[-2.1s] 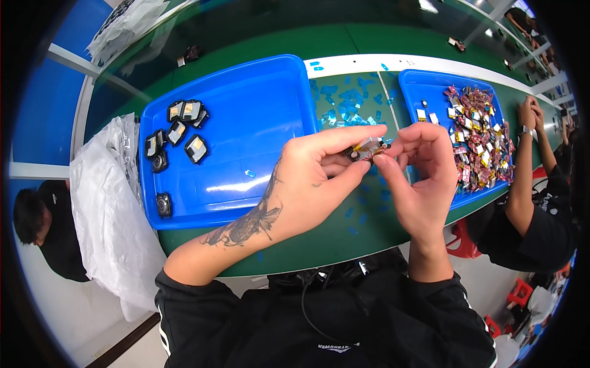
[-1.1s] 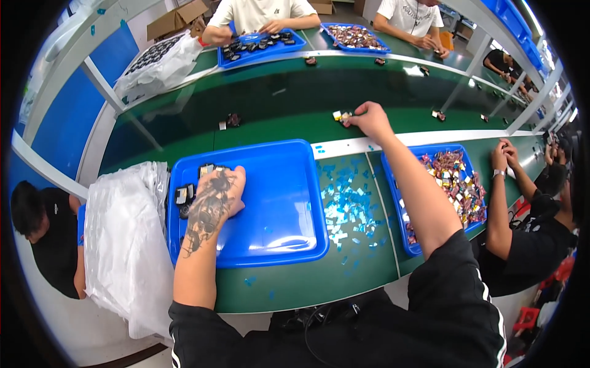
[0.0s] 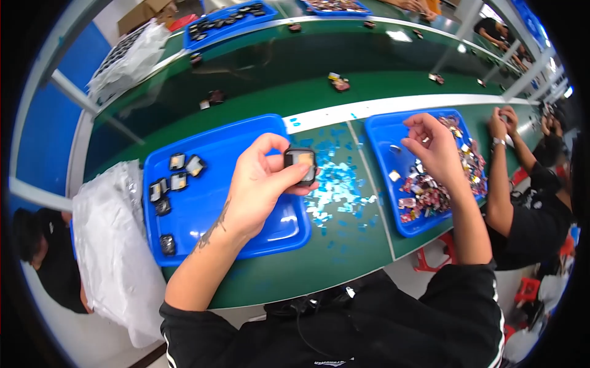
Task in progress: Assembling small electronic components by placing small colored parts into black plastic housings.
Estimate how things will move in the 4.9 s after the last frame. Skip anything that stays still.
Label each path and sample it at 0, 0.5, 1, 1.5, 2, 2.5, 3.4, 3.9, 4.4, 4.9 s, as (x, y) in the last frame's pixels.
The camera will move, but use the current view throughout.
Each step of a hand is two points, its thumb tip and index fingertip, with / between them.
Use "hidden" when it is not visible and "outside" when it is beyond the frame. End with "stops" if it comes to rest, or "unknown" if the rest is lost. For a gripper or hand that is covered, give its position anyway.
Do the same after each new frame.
black plastic housing: (300, 167) (332, 172) (329, 175) (332, 190) (321, 175) (340, 165) (350, 174) (335, 154) (336, 167) (335, 182)
red circuit board with battery: hidden (361, 187) (357, 198) (356, 192) (355, 179) (348, 177) (349, 188) (350, 176) (350, 178) (350, 185)
left hand: (304, 163)/(298, 144) (350, 203)/(351, 187) (347, 204)/(346, 193) (339, 198)/(344, 189) (340, 192)/(348, 170) (337, 185)/(340, 147) (340, 188)/(348, 156) (326, 176)/(340, 157) (332, 182)/(341, 169) (335, 192)/(341, 181)
right hand: (406, 141)/(408, 126) (362, 187)/(366, 179) (366, 186)/(364, 191) (357, 170)/(362, 177) (362, 178)/(359, 167) (351, 176)/(347, 163) (353, 179)/(360, 172) (357, 188)/(363, 174) (355, 189)/(352, 177) (360, 185)/(358, 180)

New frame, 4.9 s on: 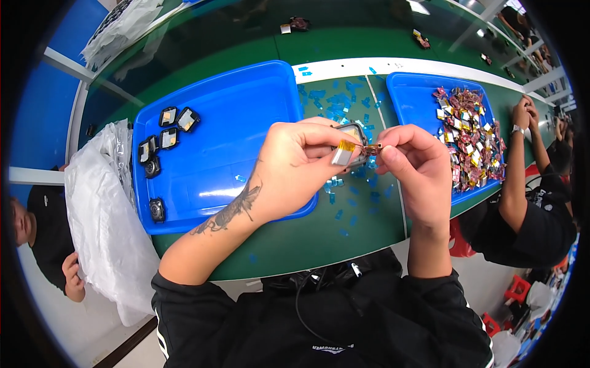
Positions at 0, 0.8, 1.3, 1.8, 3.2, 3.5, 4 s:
black plastic housing: (350, 143) (353, 134) (357, 130) (359, 130) (372, 20) stops
red circuit board with battery: (369, 149) (362, 144) (361, 147) (360, 148) (372, 23) stops
black plastic housing: (187, 120) (187, 120) (187, 120) (187, 120) (195, 121) (205, 114) (346, 119)
black plastic housing: (169, 138) (169, 138) (169, 138) (169, 138) (195, 197) stops
left hand: (353, 155)/(359, 143) (351, 157)/(360, 118) (358, 160)/(352, 97) (356, 160)/(348, 96) (212, 142)/(218, 126) (207, 147)/(214, 135) (339, 119)/(335, 104)
right hand: (383, 150)/(381, 143) (366, 146)/(387, 139) (375, 150)/(396, 147) (370, 151)/(392, 144) (380, 23)/(382, 21) (447, 76)/(447, 75) (441, 138)/(446, 132)

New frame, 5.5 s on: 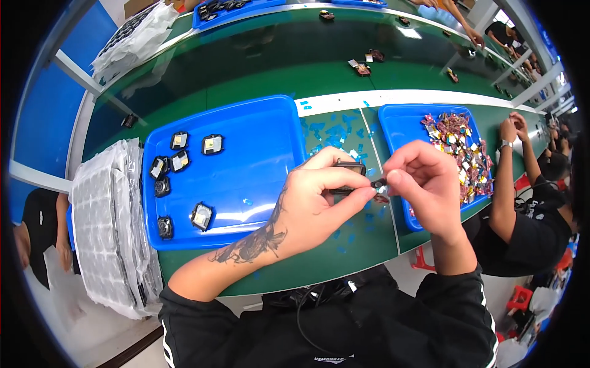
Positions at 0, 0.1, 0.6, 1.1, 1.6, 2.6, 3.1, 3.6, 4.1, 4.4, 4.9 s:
black plastic housing: (348, 175) (348, 178) (348, 177) (338, 171) (343, 158) (355, 158) (365, 163) (354, 149) (360, 167) (361, 180) (361, 170)
red circuit board with battery: (380, 193) (378, 197) (380, 193) (373, 185) (373, 173) (357, 178) (361, 174) (366, 170) (371, 184) (370, 188) (365, 181)
left hand: (367, 198)/(370, 186) (364, 196)/(366, 186) (362, 196)/(367, 185) (357, 184)/(358, 174) (341, 173)/(347, 129) (347, 180)/(348, 142) (346, 184)/(356, 149) (338, 163)/(346, 135) (352, 187)/(365, 176) (354, 192)/(361, 185) (357, 193)/(367, 165)
right hand: (387, 176)/(385, 168) (383, 179)/(380, 178) (385, 178)/(384, 183) (375, 168)/(369, 156) (381, 170)/(377, 157) (359, 173)/(359, 165) (366, 176)/(380, 176) (376, 181)/(380, 169) (381, 184)/(387, 182) (381, 187)/(388, 181) (372, 184)/(388, 170)

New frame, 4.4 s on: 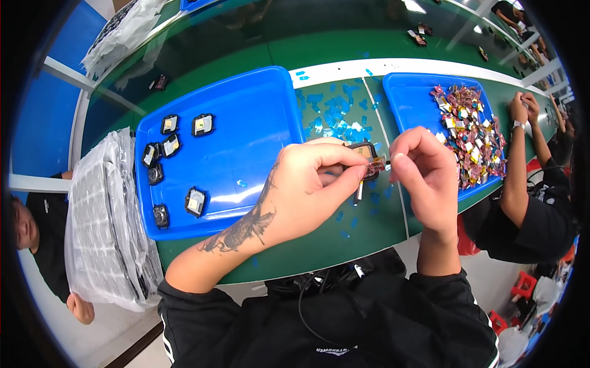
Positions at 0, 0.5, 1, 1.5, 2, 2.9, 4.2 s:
black plastic housing: (361, 158) (361, 146) (356, 144) (354, 140) (360, 144) (365, 148) (333, 43)
red circuit board with battery: (374, 167) (366, 158) (357, 157) (358, 155) (364, 159) (373, 159) (334, 47)
left hand: (357, 170)/(364, 163) (360, 172)/(371, 140) (358, 170)/(367, 135) (355, 170)/(366, 133) (355, 172)/(369, 136) (358, 171)/(367, 140) (203, 131)/(201, 120)
right hand: (387, 165)/(395, 158) (377, 162)/(395, 146) (376, 162)/(400, 159) (378, 161)/(400, 153) (382, 163)/(405, 149) (374, 167)/(400, 159) (335, 45)/(339, 35)

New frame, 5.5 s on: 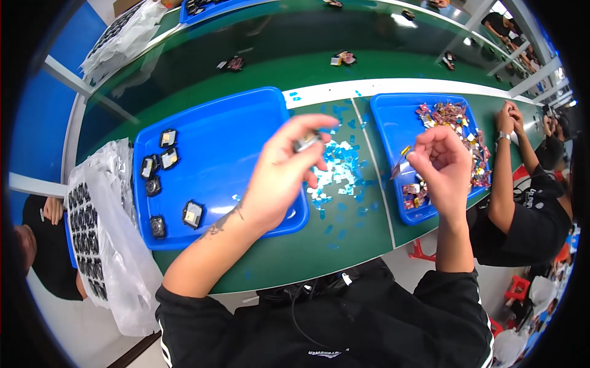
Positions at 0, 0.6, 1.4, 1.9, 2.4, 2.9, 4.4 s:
black plastic housing: (308, 142) (330, 158) (318, 154) (334, 146) (348, 147) (349, 151) (353, 175)
red circuit board with battery: (398, 168) (368, 184) (352, 181) (352, 178) (353, 173) (352, 174) (365, 178)
left hand: (321, 143)/(332, 126) (352, 188)/(355, 178) (347, 169)/(346, 163) (335, 167)/(332, 119) (340, 168)/(344, 130) (342, 176)/(345, 137) (351, 188)/(359, 177)
right hand: (408, 155)/(419, 140) (377, 178)/(377, 180) (364, 165)/(367, 154) (352, 165)/(345, 150) (354, 164)/(356, 155) (353, 165)/(355, 158) (375, 178)/(379, 167)

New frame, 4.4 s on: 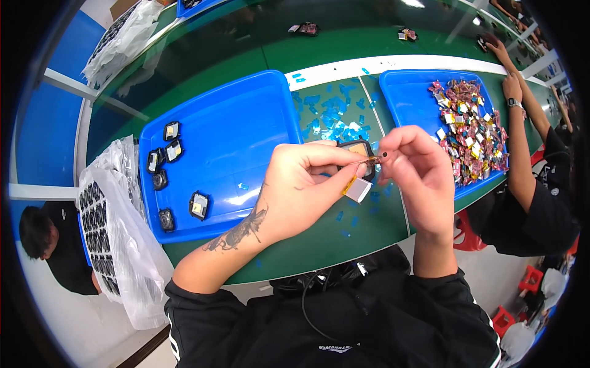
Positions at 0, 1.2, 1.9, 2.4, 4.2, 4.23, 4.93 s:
black plastic housing: (357, 158) (334, 69) (360, 34) stops
red circuit board with battery: (371, 161) (335, 78) (361, 37) stops
black plastic housing: (199, 205) (199, 205) (289, 155) (349, 139) (348, 153) (347, 152) (331, 152)
red circuit board with battery: hidden hidden hidden hidden (388, 178) (386, 180) (368, 155)
left hand: (357, 173)/(365, 160) (278, 159)/(266, 131) (295, 156)/(293, 138) (337, 130)/(352, 123) (372, 187)/(375, 174) (370, 185)/(374, 173) (362, 168)/(360, 159)
right hand: (381, 161)/(386, 149) (365, 72)/(364, 47) (298, 136)/(299, 131) (370, 156)/(368, 148) (396, 166)/(394, 168) (394, 166)/(392, 169) (375, 159)/(374, 150)

